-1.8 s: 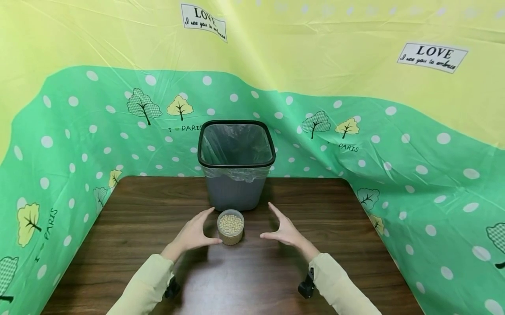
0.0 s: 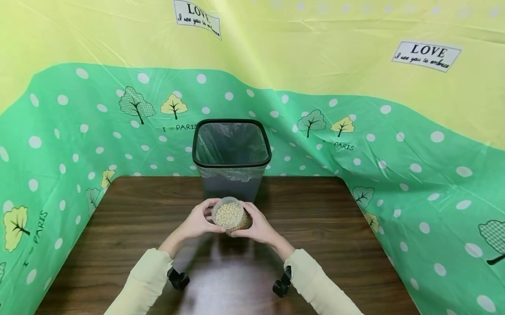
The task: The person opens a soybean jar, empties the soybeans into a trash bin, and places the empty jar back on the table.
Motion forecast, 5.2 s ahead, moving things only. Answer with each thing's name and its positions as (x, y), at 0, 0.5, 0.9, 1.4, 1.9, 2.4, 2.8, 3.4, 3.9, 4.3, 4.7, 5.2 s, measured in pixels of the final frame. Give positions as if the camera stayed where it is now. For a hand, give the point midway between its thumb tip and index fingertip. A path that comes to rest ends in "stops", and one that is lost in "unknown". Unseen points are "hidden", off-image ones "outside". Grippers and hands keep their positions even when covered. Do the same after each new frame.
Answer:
clear plastic soybean jar: (234, 219) (237, 217) (237, 219) (240, 218) (240, 220) (241, 219) (244, 214) stops
round translucent jar lid: (228, 213) (227, 209) (229, 209) (233, 209) (235, 211) (237, 211) stops
left hand: (231, 215) (231, 214) (234, 211) stops
right hand: (239, 219) (242, 214) (243, 215) (246, 215) (247, 217) (249, 216) stops

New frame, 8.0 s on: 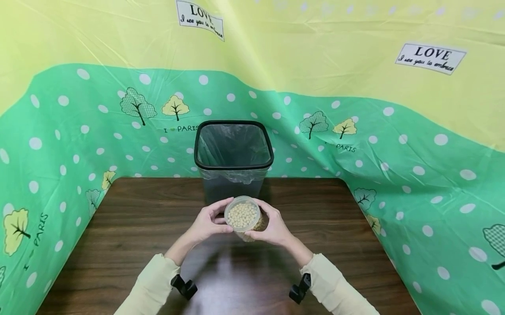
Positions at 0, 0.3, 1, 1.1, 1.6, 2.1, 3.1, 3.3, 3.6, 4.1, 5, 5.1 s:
clear plastic soybean jar: (246, 220) (248, 217) (247, 221) (246, 222) (247, 217) (251, 216) (263, 218) (264, 217) (265, 217) (266, 219) (274, 212) (274, 212)
round translucent jar lid: (242, 214) (244, 211) (243, 214) (241, 215) (244, 211) (225, 199) (179, 230) (181, 239) (184, 245) stops
left hand: (242, 214) (242, 214) (241, 215) (241, 215) (243, 214) (225, 204) (179, 232) (182, 240) (185, 248) (182, 249) (188, 184) (191, 172)
right hand: (255, 217) (256, 215) (256, 218) (255, 219) (256, 215) (262, 213) (275, 215) (276, 215) (277, 215) (279, 216) (286, 210) (285, 209)

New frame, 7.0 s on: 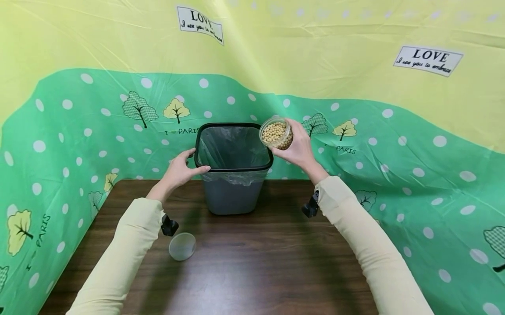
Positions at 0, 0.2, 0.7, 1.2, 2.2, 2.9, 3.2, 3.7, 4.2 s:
clear plastic soybean jar: (276, 134) (274, 134) (271, 136) (268, 136) (261, 132) (260, 131) (259, 130) (257, 130) (253, 129)
right hand: (285, 132) (282, 133) (280, 136) (278, 136) (271, 132) (270, 132) (269, 131) (267, 132) (262, 128)

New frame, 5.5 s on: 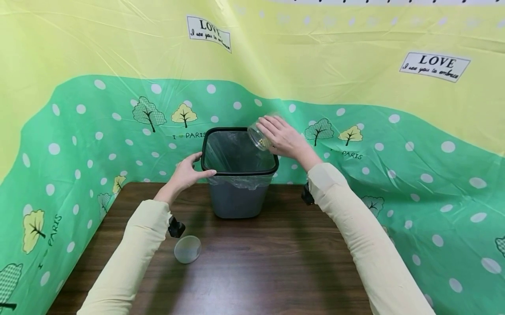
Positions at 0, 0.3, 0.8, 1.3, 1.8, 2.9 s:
clear plastic soybean jar: (261, 135) (258, 132) (261, 133) (268, 137) (289, 137) (316, 204)
right hand: (269, 134) (266, 131) (270, 135) (275, 136) (298, 136) (326, 202)

